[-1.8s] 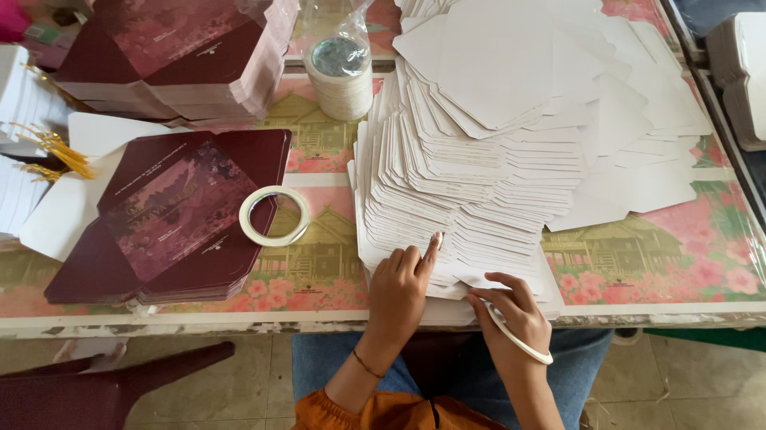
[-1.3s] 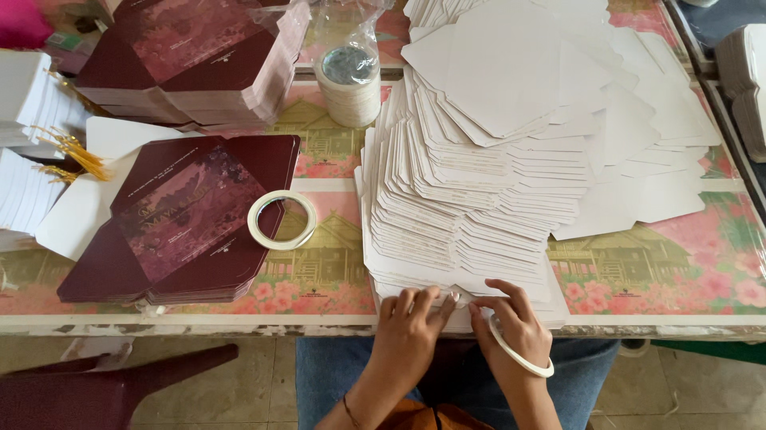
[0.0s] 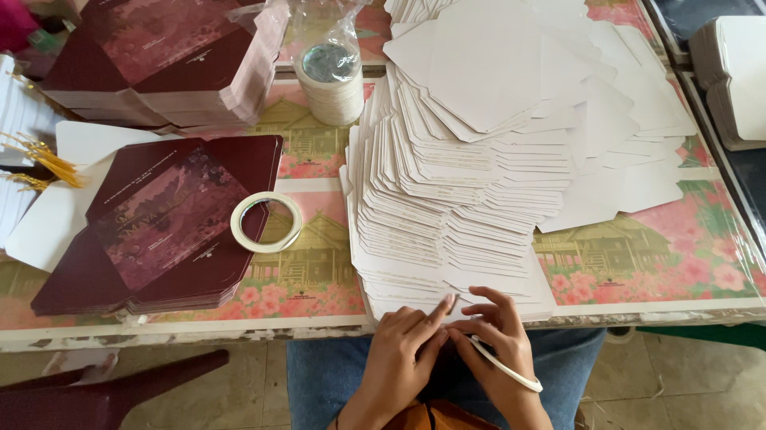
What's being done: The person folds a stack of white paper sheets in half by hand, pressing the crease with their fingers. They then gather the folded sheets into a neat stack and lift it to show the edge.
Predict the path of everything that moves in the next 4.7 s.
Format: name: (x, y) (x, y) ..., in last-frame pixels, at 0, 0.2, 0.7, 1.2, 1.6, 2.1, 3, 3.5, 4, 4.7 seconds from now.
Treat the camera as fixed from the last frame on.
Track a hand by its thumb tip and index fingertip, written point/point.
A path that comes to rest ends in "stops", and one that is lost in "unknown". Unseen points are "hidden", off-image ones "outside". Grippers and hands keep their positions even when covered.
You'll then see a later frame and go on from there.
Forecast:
white tape roll: (505, 364) (509, 363) (509, 353) (457, 353) (481, 356) (518, 352) (518, 351) (468, 361) (473, 361) (532, 351)
left hand: (446, 338)/(453, 300) (442, 340)/(450, 303) (369, 300)/(361, 260) (382, 319)/(373, 270) (390, 324)/(381, 268) (422, 326)/(410, 278) (434, 322)/(455, 307) (382, 316)/(381, 275) (390, 326)/(383, 275) (416, 297)/(451, 269)
right hand: (454, 337)/(453, 334) (454, 337)/(455, 327) (461, 323)/(463, 323) (406, 332)/(413, 333) (430, 327)/(433, 320) (473, 318)/(482, 322) (477, 308)/(474, 310) (415, 336)/(417, 333) (419, 330)/(421, 320) (479, 310)/(492, 310)

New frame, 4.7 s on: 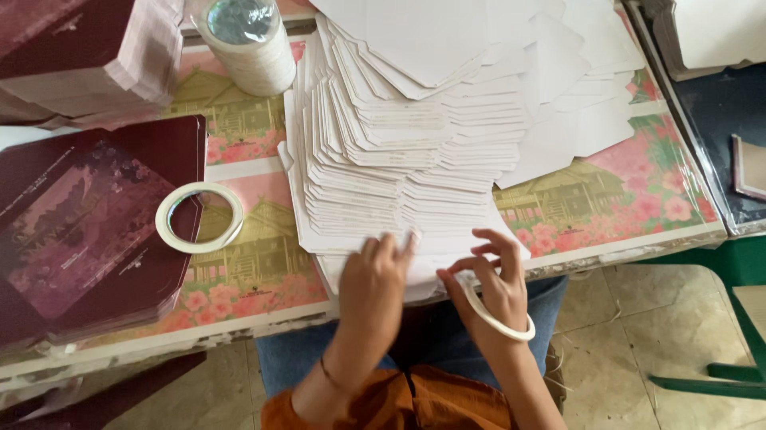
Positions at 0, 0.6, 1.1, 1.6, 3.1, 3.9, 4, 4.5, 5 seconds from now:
white tape roll: (498, 312) (483, 310) (446, 332) (432, 331) (479, 333) (444, 329) (484, 314) (498, 315) (487, 307)
left hand: (378, 272)/(410, 237) (400, 293)/(417, 276) (346, 293)/(344, 253) (358, 306)/(344, 258) (402, 288)/(424, 270) (355, 308)/(342, 260) (355, 310)/(341, 261) (393, 282)/(422, 253) (395, 285)/(414, 271)
right hand: (442, 278)/(455, 276) (442, 275)/(441, 277) (393, 310)/(393, 307) (378, 306)/(381, 287) (438, 295)/(439, 297) (391, 307)/(392, 303) (428, 298)/(441, 296) (443, 282)/(454, 281) (445, 273)/(442, 268)

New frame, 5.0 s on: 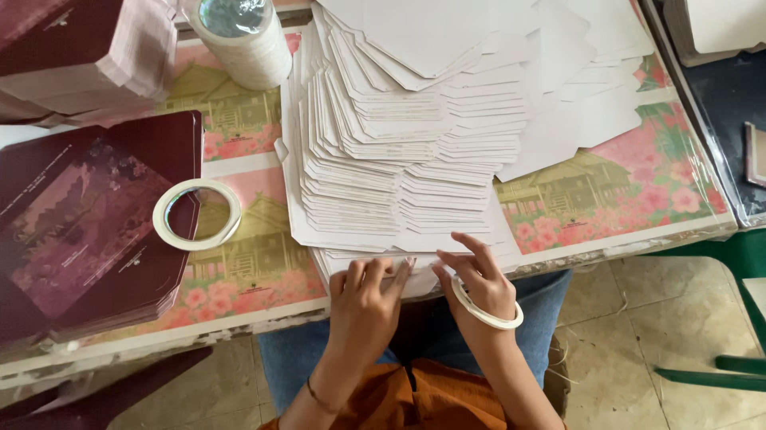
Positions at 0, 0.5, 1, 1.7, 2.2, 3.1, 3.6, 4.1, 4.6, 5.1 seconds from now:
white tape roll: (486, 305) (465, 319) (413, 329) (487, 314) (484, 302) (476, 307) (483, 300) (424, 323) (443, 323) (487, 312)
left hand: (393, 283)/(411, 268) (357, 285)/(386, 251) (352, 306)/(326, 252) (427, 303)/(417, 255) (381, 269)/(403, 246) (360, 282)/(364, 247) (365, 279)/(341, 230) (347, 305)/(330, 254) (356, 306)/(338, 250) (406, 296)/(392, 250)
right hand: (443, 271)/(440, 265) (421, 298)/(419, 289) (361, 309)/(364, 307) (439, 285)/(447, 287) (442, 272)/(439, 273) (430, 282)/(436, 274) (431, 271)/(460, 264) (369, 308)/(375, 307) (392, 305)/(389, 295) (436, 287)/(448, 291)

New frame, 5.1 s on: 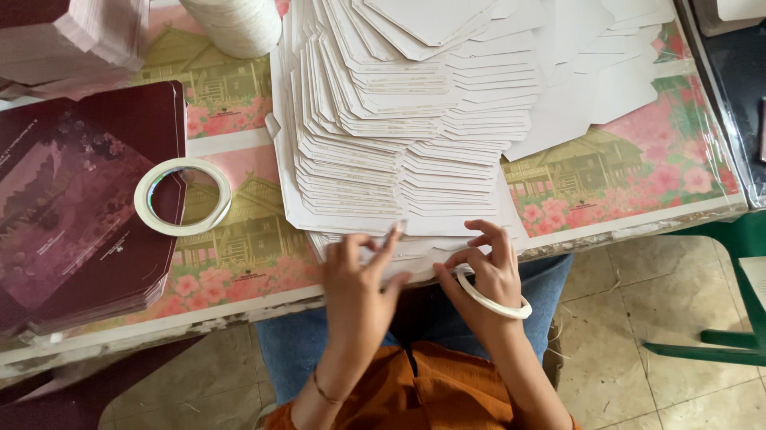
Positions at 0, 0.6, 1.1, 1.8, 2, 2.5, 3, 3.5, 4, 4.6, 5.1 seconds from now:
white tape roll: (493, 296) (487, 287) (472, 310) (477, 305) (495, 295) (495, 291) (483, 297) (430, 316) (487, 299) (499, 296) (484, 300)
left hand: (407, 280)/(393, 233) (382, 271)/(409, 251) (351, 280)/(379, 241) (356, 293)/(340, 243) (354, 293)/(343, 247) (380, 230)/(402, 207) (403, 283)/(422, 265) (345, 288)/(341, 244) (355, 293)/(339, 244) (387, 238)/(406, 215) (400, 282)/(419, 264)
right hand: (439, 271)/(452, 275) (440, 258)/(443, 256) (420, 285)/(419, 275) (420, 288)/(429, 285) (443, 276)/(451, 277) (444, 253)/(457, 256) (439, 266)/(439, 266) (375, 302)/(374, 298) (432, 278)/(442, 276) (446, 258)/(459, 261) (438, 267)/(442, 268)

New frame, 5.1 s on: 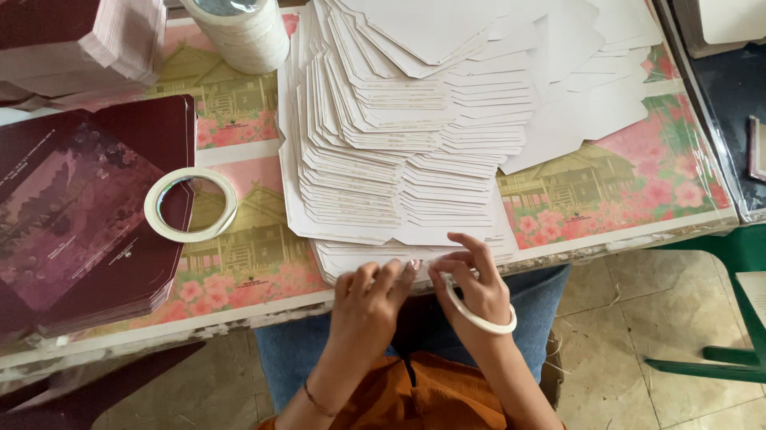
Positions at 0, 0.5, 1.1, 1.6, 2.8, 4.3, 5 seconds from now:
white tape roll: (480, 308) (478, 308) (484, 284) (471, 318) (476, 296) (406, 311) (482, 295)
left hand: (398, 290)/(416, 273) (396, 264)/(417, 251) (377, 227)/(402, 204) (389, 276)/(408, 259) (394, 287)/(387, 242) (343, 281)/(331, 233) (422, 282)/(425, 245)
right hand: (436, 275)/(439, 276) (437, 273)/(438, 270) (440, 250)/(440, 247) (429, 280)/(430, 279) (425, 265)/(439, 269) (353, 287)/(353, 286) (427, 262)/(442, 263)

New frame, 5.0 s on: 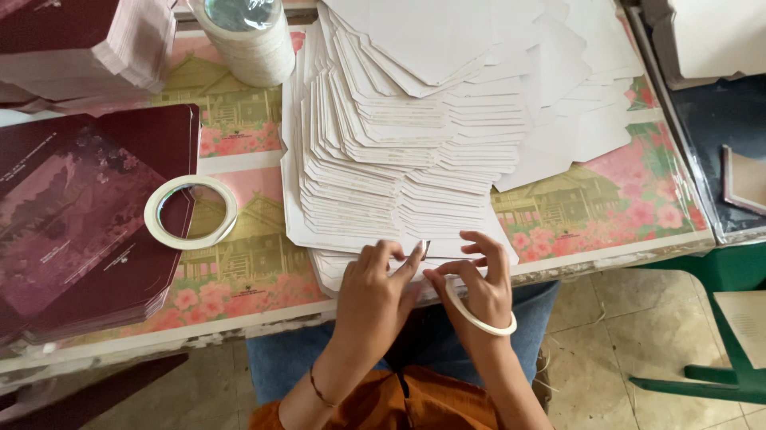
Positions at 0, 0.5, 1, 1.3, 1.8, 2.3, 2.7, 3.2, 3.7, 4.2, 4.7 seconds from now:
white tape roll: (480, 309) (479, 302) (456, 325) (408, 319) (480, 308) (489, 306) (481, 307) (458, 334) (413, 330) (476, 317) (484, 308)
left hand: (421, 295)/(425, 259) (380, 277)/(405, 260) (351, 286)/(374, 255) (337, 296)/(332, 246) (344, 295)/(334, 243) (398, 259)/(410, 236) (385, 281)/(407, 265) (347, 286)/(365, 250) (346, 295)/(333, 248) (388, 293)/(379, 249) (384, 255)/(407, 236)
right hand: (427, 276)/(442, 277) (437, 270)/(437, 264) (408, 299)/(409, 286) (355, 301)/(358, 296) (427, 283)/(440, 285) (436, 268)/(450, 269) (438, 271)/(439, 257) (406, 305)/(405, 291) (357, 302)/(359, 298) (427, 288)/(438, 289) (441, 271)/(441, 259)

